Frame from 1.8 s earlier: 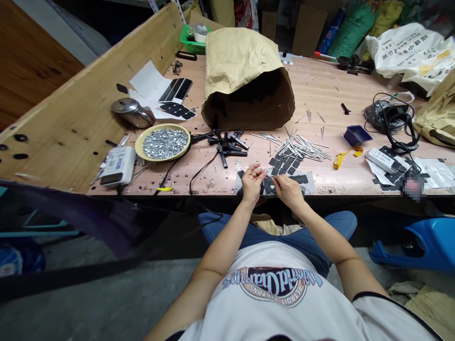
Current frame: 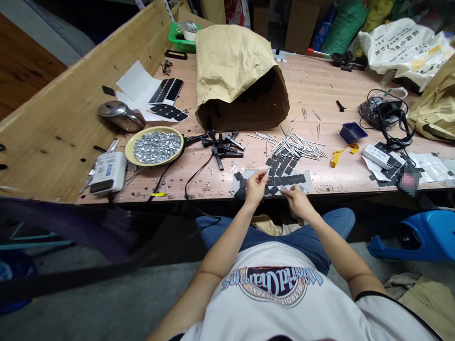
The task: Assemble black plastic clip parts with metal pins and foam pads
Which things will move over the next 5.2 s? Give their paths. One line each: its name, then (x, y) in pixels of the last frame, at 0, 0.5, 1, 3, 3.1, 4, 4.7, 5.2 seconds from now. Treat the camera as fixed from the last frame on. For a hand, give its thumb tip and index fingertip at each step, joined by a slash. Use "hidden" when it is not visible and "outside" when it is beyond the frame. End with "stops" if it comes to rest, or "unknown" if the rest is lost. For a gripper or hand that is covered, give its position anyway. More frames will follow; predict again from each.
bunch of black plastic clip parts: (225, 149) (225, 149) (225, 149) (224, 138) (229, 140) (245, 158) (243, 166) (257, 171)
thin metal pin: (282, 191) (282, 189) (269, 212) hidden hidden hidden hidden hidden
left hand: (267, 175)/(266, 173) (265, 175)/(266, 174) (236, 155)/(237, 151) (234, 150)/(226, 143) (235, 149)/(228, 142) (249, 150)/(248, 150) (263, 166)/(255, 161) (267, 175)/(261, 164)
right hand: (294, 189)/(287, 186) (282, 195)/(275, 191) (274, 215)/(268, 213) (235, 149)/(233, 146) unknown

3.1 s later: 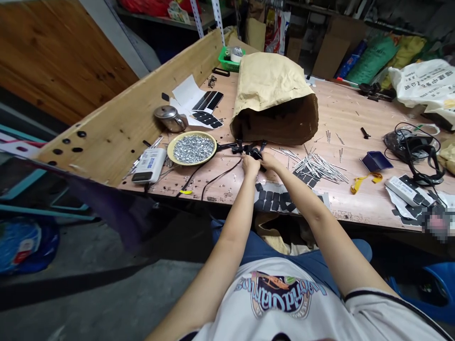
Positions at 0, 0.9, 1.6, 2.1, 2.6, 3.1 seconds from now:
bunch of black plastic clip parts: (255, 153) (270, 175) (269, 183) (281, 189) (271, 188) (250, 181)
left hand: (257, 161)/(251, 154) (272, 166)/(270, 165) (283, 183)/(275, 176) (285, 191)/(280, 180) (282, 189)/(277, 186) (260, 177)/(256, 177)

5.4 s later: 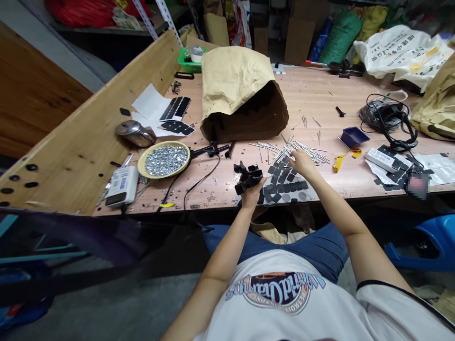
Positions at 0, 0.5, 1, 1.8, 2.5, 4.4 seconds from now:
bunch of black plastic clip parts: (248, 177) (264, 182) (261, 180) (277, 182) hidden (253, 173)
left hand: (269, 180)/(260, 176) (277, 184)/(266, 180) (276, 182)/(266, 179) (286, 187)/(279, 182) unknown
right hand: (288, 161)/(287, 161) (290, 155)/(290, 140) (277, 177)/(275, 167) (295, 154)/(297, 146) (280, 153)/(276, 152) (277, 154)/(276, 155)

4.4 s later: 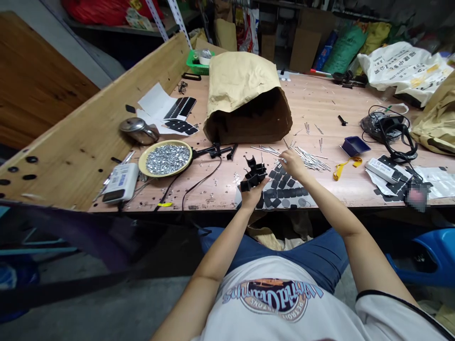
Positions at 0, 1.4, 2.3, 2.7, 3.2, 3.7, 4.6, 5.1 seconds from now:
bunch of black plastic clip parts: (254, 175) hidden (282, 167) (292, 161) (303, 163) (290, 156) (288, 165) (288, 165)
right hand: (278, 157)/(277, 158) (272, 183)/(266, 183) (310, 170)/(310, 165) (317, 169)/(318, 163) (321, 166)/(321, 160) (304, 161)/(305, 157) (292, 170)/(288, 172) (295, 166)/(289, 163)

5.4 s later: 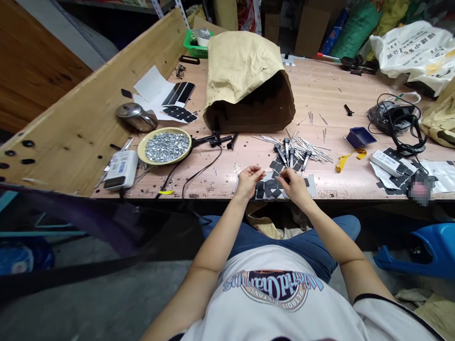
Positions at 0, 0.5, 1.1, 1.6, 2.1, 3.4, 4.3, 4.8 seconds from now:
thin metal pin: (274, 176) (274, 183) (276, 187) (277, 195) (292, 193) (277, 203) hidden hidden
thin metal pin: hidden hidden hidden hidden hidden hidden (284, 171) (266, 176)
left hand: (261, 169)/(257, 168) (271, 180)/(264, 172) (276, 187)/(270, 173) (274, 190)/(272, 180) (265, 181)/(261, 169) (279, 198)/(277, 201) (241, 160)/(239, 161) (263, 168)/(259, 173)
right hand: (278, 176)/(278, 177) (275, 184)/(276, 187) (276, 188)/(278, 194) (281, 201)/(274, 198) (293, 200)/(287, 195) (296, 185)/(289, 181) (285, 175)/(280, 174) (269, 179)/(269, 183)

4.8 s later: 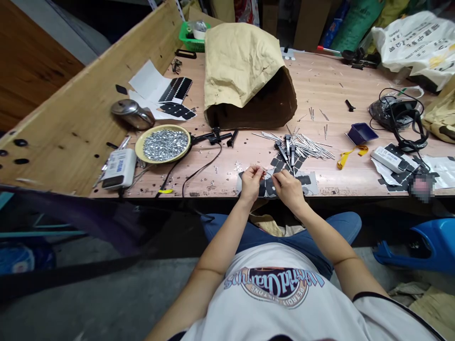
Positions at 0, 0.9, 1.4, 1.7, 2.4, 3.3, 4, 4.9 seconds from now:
thin metal pin: (268, 173) (272, 179) (273, 183) (306, 180) (285, 185) (283, 186) (285, 185) (285, 190)
left hand: (264, 166)/(260, 170) (268, 177)/(258, 164) (270, 179)/(264, 166) (276, 181)/(271, 169) (283, 178)/(281, 182) (281, 179)/(284, 181) (285, 179)/(283, 181) (287, 185)/(285, 186)
right hand: (271, 177)/(270, 181) (272, 181)/(273, 191) (274, 188)/(271, 188) (304, 188)/(298, 184) (290, 192)/(283, 188) (284, 189)/(283, 195) (288, 188)/(284, 190) (284, 192)/(288, 198)

